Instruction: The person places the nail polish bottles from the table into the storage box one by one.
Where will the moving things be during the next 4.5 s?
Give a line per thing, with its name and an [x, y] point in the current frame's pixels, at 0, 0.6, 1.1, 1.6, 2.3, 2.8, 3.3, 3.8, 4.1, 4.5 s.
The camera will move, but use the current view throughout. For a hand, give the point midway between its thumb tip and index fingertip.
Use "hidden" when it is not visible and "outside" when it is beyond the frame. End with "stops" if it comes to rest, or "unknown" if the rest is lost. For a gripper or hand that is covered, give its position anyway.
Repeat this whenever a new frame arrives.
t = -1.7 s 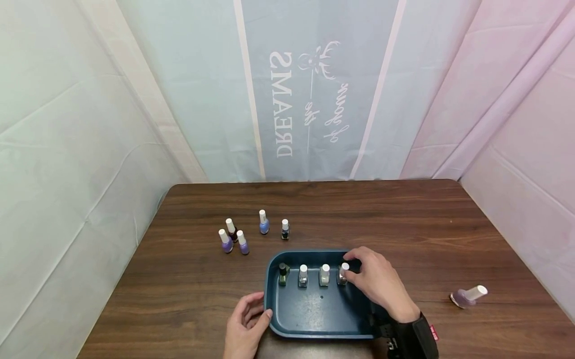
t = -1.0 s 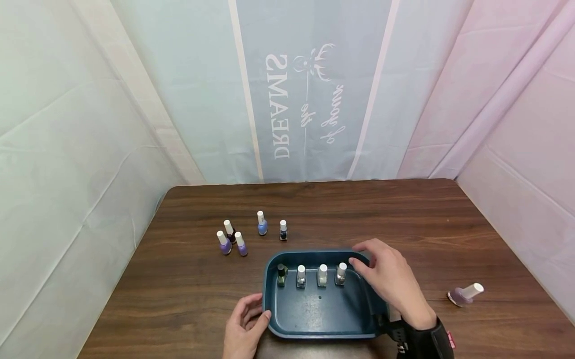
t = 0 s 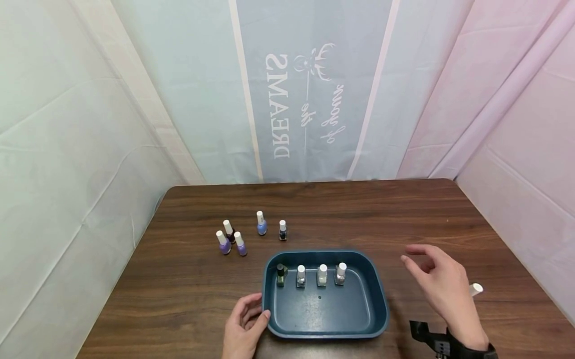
right hand: [413, 255] [455, 260] [486, 271] [478, 280] [469, 289] stops

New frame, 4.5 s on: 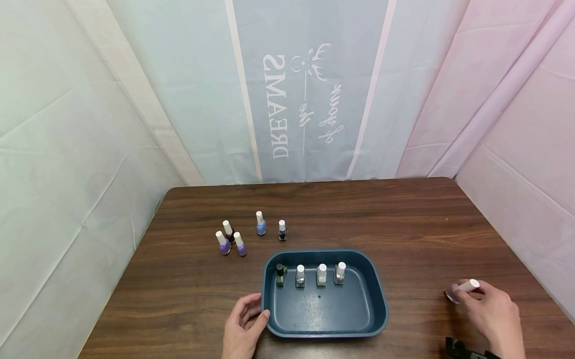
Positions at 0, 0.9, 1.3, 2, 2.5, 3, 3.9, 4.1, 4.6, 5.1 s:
mauve nail polish bottle with white cap: [462, 290] [448, 281] [441, 276] [432, 269] [421, 266] [412, 262] [400, 259] [395, 259] [385, 257] [372, 255]
right hand: [467, 287] [454, 282] [445, 277] [435, 270] [424, 266] [415, 264] [403, 259] [398, 259] [386, 258] [375, 255]

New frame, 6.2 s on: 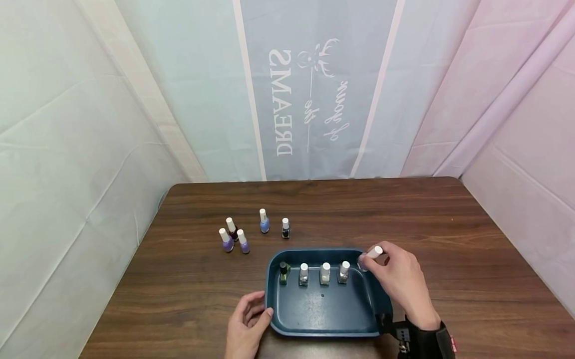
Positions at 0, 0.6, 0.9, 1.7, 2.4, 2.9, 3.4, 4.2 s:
mauve nail polish bottle with white cap: [369, 258] [364, 258] [364, 259] [361, 263] stops
right hand: [370, 260] [368, 261] [367, 264] [365, 268] stops

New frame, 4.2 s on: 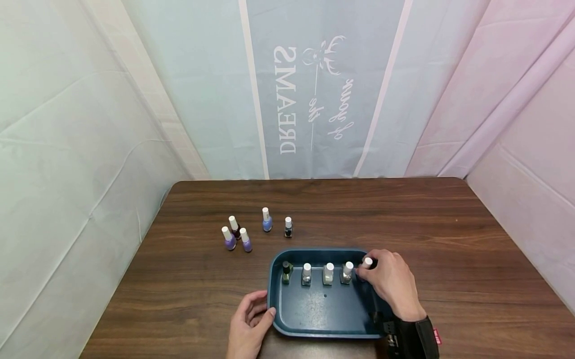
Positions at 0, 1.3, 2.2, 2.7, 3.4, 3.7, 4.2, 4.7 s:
left hand: [275, 303] [274, 303] [261, 261] [281, 224] [292, 223] stops
right hand: [367, 271] [393, 240] [376, 260] [370, 263] stops

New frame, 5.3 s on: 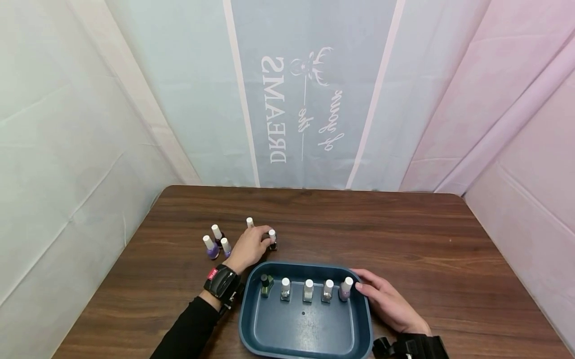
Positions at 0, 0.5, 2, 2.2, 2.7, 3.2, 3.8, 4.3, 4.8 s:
small black nail polish bottle with white cap: [273, 239] [272, 238] [263, 239] [261, 239] [254, 248] [250, 262] [250, 277] [251, 288] [258, 303]
left hand: [277, 239] [277, 237] [267, 239] [265, 241] [258, 252] [254, 264] [255, 278] [257, 292] [264, 307]

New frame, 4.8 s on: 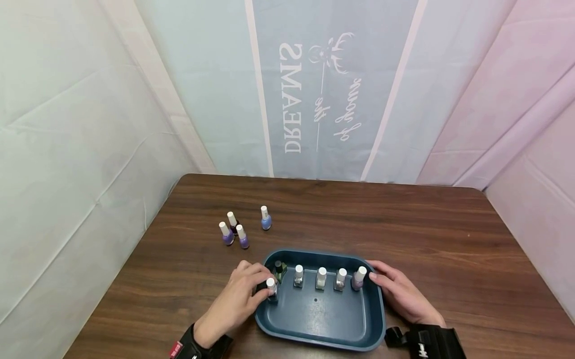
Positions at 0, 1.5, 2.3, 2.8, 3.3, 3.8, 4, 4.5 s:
small black nail polish bottle with white cap: [272, 289] [270, 302] stops
left hand: [278, 293] [277, 306] [278, 303] [244, 249] [239, 236] [245, 236] stops

